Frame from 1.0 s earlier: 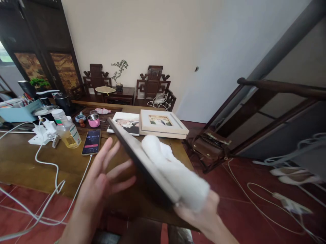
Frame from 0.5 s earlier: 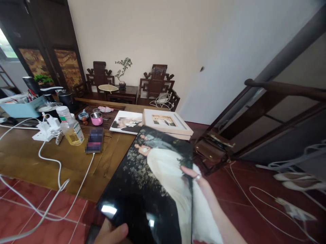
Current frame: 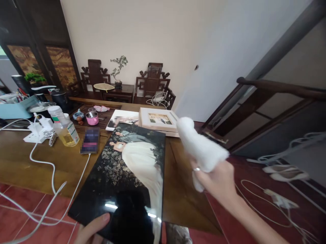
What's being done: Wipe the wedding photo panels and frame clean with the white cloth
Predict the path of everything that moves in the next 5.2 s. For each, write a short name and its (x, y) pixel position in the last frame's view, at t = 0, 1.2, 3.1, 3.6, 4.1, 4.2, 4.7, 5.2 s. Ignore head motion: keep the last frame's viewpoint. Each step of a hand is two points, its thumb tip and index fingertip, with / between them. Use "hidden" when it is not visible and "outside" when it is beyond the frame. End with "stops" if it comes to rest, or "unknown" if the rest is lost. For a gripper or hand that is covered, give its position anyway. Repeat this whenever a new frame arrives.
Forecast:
white cloth: (200, 149) (176, 169) stops
black wedding photo panel: (127, 180) (116, 167) (123, 132) hidden hidden hidden hidden hidden
white wedding photo panel: (122, 119) hidden (130, 116) stops
wooden frame with golden wedding photo: (159, 119) (159, 119) (159, 119) (163, 118) (167, 116) (167, 114) (170, 109) (117, 151)
left hand: (102, 214)/(101, 193) (107, 187)/(100, 170) (122, 127)/(123, 130) (130, 124)/(126, 128) (146, 120)/(142, 118) (146, 119)/(142, 117) (126, 117)/(129, 118) (86, 159)/(88, 157)

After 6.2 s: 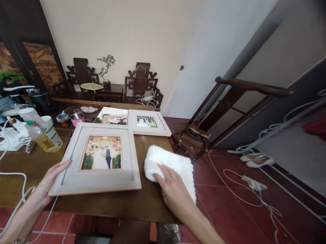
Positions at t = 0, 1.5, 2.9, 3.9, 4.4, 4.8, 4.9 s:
white cloth: (169, 169) (153, 142) (157, 174) (153, 148) (158, 182) (150, 139) (151, 142)
wooden frame with golden wedding photo: (101, 155) (129, 165) (128, 162) stops
left hand: (75, 161)/(75, 164) (104, 158)/(115, 150) (102, 162)/(114, 151) (111, 160)/(118, 149) stops
right hand: (168, 187)/(153, 177) (152, 151)/(147, 148) (157, 200)/(145, 194) (150, 161)/(141, 153) (157, 210)/(140, 200) (146, 152)/(140, 145) (146, 155)/(139, 149)

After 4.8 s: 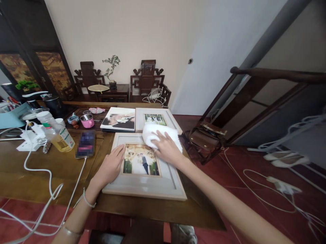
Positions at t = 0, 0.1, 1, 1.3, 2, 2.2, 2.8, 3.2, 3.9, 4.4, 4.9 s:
white cloth: (161, 137) (163, 141) (160, 153) (154, 177) (155, 132) (135, 136) (174, 154) (164, 144) (164, 145) (169, 179) (158, 136)
right hand: (157, 151)/(150, 144) (158, 154)/(149, 148) (157, 169)/(145, 162) (143, 204)/(133, 194) (148, 144)/(146, 142) (129, 148)/(122, 142) (182, 170)/(163, 167) (165, 157)/(153, 151) (167, 156)/(152, 153) (173, 210)/(151, 198) (155, 150)/(145, 143)

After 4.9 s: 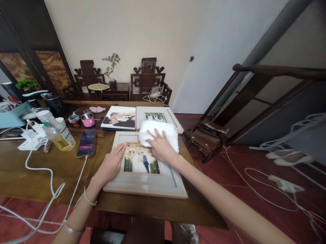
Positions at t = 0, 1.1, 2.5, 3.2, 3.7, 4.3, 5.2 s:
white cloth: (159, 135) (157, 187) (168, 151) (140, 134) (171, 136) (178, 178) (167, 183)
left hand: (123, 156)/(128, 146) (122, 156)/(127, 146) (123, 156)/(129, 148) (120, 155)/(127, 147) (115, 158)/(125, 146) stops
right hand: (156, 148)/(146, 142) (162, 219)/(139, 211) (185, 165)/(169, 166) (141, 147)/(131, 143) (173, 146)/(163, 141) (185, 200)/(164, 198) (174, 210)/(151, 203)

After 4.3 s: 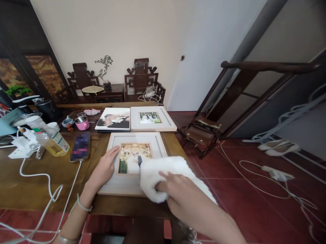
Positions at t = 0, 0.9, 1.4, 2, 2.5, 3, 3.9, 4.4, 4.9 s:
white cloth: (171, 176) (161, 182) (157, 141) (155, 141) (161, 187) (153, 138) (138, 152) (152, 153) (171, 173)
left hand: (111, 160)/(121, 148) (111, 161)/(121, 149) (111, 160)/(121, 148) (111, 161)/(121, 149) (111, 160)/(121, 148) (111, 161)/(121, 149) (112, 158)/(120, 148) (115, 154)/(119, 146) (117, 157)/(121, 149)
right hand: (177, 198)/(159, 197) (167, 208)/(145, 203) (157, 155)/(146, 150) (151, 155)/(141, 147) (159, 223)/(141, 209) (148, 151)/(140, 145) (132, 173)/(124, 166) (145, 173)/(135, 163) (166, 200)/(152, 193)

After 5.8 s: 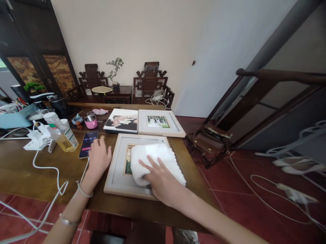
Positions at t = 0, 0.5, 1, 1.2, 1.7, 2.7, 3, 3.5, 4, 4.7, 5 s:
white cloth: (155, 163) (156, 164) (156, 164) (156, 165) (156, 165) (156, 132) (140, 137) (183, 171) (167, 140) (163, 142) (167, 172)
left hand: (110, 146)/(104, 137) (100, 144)/(82, 134) (100, 143)/(84, 136) (100, 143)/(84, 134) (99, 143)/(84, 135) (117, 160)/(127, 149) (117, 159)/(129, 149) (117, 160)/(126, 149) (121, 158)/(126, 148) (118, 161)/(127, 150) (117, 160)/(126, 148)
right hand: (155, 186)/(143, 181) (155, 188)/(144, 183) (155, 188)/(144, 184) (155, 189)/(144, 184) (154, 189)/(143, 183) (156, 149)/(144, 144) (138, 148)/(132, 147) (183, 189)/(165, 184) (162, 152)/(155, 147) (159, 155)/(151, 146) (160, 191)/(147, 181)

